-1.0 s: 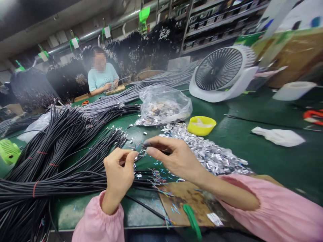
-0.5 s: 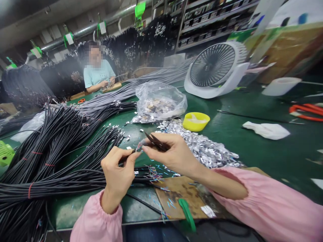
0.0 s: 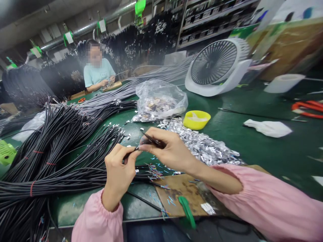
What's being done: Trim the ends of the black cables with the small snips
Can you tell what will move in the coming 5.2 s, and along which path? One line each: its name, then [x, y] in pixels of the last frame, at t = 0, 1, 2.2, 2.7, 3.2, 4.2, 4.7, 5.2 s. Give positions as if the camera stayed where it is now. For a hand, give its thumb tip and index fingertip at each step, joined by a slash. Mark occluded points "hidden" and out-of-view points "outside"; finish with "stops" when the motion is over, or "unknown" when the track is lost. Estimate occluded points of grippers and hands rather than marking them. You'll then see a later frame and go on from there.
small dark snips: [155, 141] [158, 134] [143, 141] [158, 139] [157, 140] [154, 144] [160, 126] [157, 138]
left hand: [135, 150]/[138, 152] [133, 148]/[137, 157] [133, 147]/[137, 157] [131, 147]/[134, 153] [134, 148]/[135, 153] [132, 145]/[135, 156] [118, 151]/[119, 151] [133, 146]/[136, 136]
right hand: [137, 143]/[145, 148] [142, 132]/[150, 137] [155, 137]/[143, 137] [141, 140]/[145, 147] [142, 142]/[146, 149] [141, 145]/[131, 138] [149, 125]/[139, 125] [143, 137]/[143, 140]

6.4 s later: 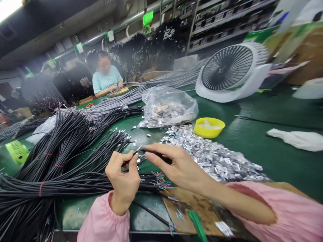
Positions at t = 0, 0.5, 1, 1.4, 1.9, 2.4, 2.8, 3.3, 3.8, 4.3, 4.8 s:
small dark snips: [163, 157] [164, 157] [168, 147] [166, 157] [163, 148] [168, 147] [168, 142] [166, 155] [167, 155] [167, 157] [158, 147]
left hand: [134, 154]/[135, 157] [134, 152]/[137, 156] [140, 157]/[142, 160] [141, 157]/[145, 172] [138, 151]/[140, 157] [144, 159]/[144, 163] [140, 157]/[141, 161] [136, 156]/[137, 160] [137, 156]/[136, 157] [136, 152]/[139, 168] [142, 156]/[146, 166]
right hand: [146, 153]/[138, 152] [146, 151]/[139, 150] [148, 153]/[149, 161] [154, 154]/[148, 160] [152, 146]/[147, 150] [149, 151]/[149, 153] [143, 153]/[151, 156] [147, 150]/[140, 148] [148, 152]/[141, 155] [148, 153]/[142, 157] [145, 155]/[152, 158]

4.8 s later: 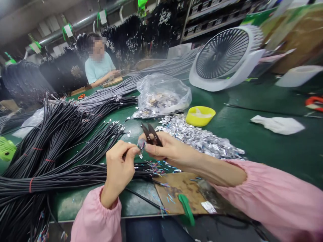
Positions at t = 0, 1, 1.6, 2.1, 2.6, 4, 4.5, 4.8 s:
small dark snips: [152, 136] [159, 132] [159, 136] [167, 140] [164, 133] [164, 134] [161, 143] [162, 145]
left hand: [135, 146]/[139, 156] [133, 146]/[136, 159] [134, 145]/[137, 159] [132, 146]/[135, 160] [133, 147]/[136, 162] [138, 149]/[142, 145] [130, 145]/[133, 144] [131, 146]/[134, 145]
right hand: [138, 145]/[145, 148] [136, 142]/[145, 142] [137, 139]/[145, 143] [145, 140]/[138, 140] [149, 133]/[143, 128] [139, 143]/[145, 140] [141, 139]/[135, 143] [140, 141]/[138, 152]

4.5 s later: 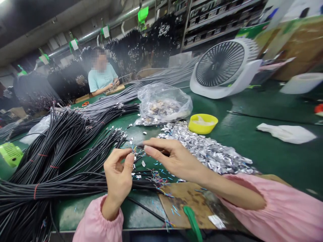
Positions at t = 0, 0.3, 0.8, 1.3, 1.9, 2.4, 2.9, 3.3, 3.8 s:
small dark snips: [163, 151] [163, 154] [163, 152] [162, 155] [161, 153] [160, 154] [151, 144] [154, 143] [159, 145]
left hand: [132, 153]/[135, 152] [133, 154]/[136, 152] [135, 155]/[136, 152] [131, 154]/[132, 155] [136, 153]/[135, 164] [142, 155]/[139, 162] [140, 157]/[140, 161] [141, 153]/[140, 168] [137, 151]/[139, 164]
right hand: [143, 147]/[138, 151] [142, 149]/[141, 160] [141, 148]/[140, 159] [143, 149]/[136, 153] [141, 154]/[142, 157] [142, 155]/[147, 159] [137, 158]/[143, 151] [140, 146]/[146, 145] [142, 148]/[141, 151]

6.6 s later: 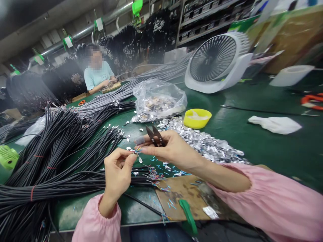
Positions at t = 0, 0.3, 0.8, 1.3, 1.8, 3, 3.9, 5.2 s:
small dark snips: [156, 137] [155, 141] [155, 143] [155, 140] [154, 133] [157, 140] [157, 148] [159, 146]
black cable with stripped end: [122, 161] [124, 163] [121, 159] [113, 153] hidden hidden hidden hidden
left hand: [135, 154]/[135, 157] [138, 155]/[135, 159] [132, 150]/[132, 156] [116, 141]/[122, 149] [113, 152]/[114, 151] [142, 148]/[139, 149] [135, 148]/[137, 145] [140, 152]/[139, 153]
right hand: [139, 150]/[136, 145] [140, 152]/[138, 150] [138, 150]/[132, 145] [143, 143]/[135, 137] [142, 134]/[138, 143] [141, 141]/[139, 136] [141, 145]/[136, 144] [144, 148]/[144, 153]

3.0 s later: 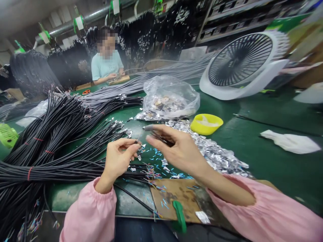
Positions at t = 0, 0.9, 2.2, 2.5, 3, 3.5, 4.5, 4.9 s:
small dark snips: [163, 138] [162, 146] [165, 145] [163, 145] [163, 139] [167, 132] [162, 143] [162, 135]
black cable with stripped end: [127, 147] [125, 149] [128, 152] [128, 153] [130, 154] [128, 154] stops
left hand: [145, 144]/[141, 145] [137, 144]/[139, 141] [142, 148]/[141, 149] [142, 148]/[141, 150] [142, 149]/[145, 150] [141, 146]/[144, 157] [145, 149]/[141, 155] [140, 150]/[138, 155]
right hand: [146, 137]/[143, 132] [145, 142]/[139, 139] [148, 145]/[146, 149] [149, 146]/[144, 146] [149, 140]/[147, 144] [150, 132]/[148, 135] [147, 143]/[156, 153] [142, 141]/[154, 148]

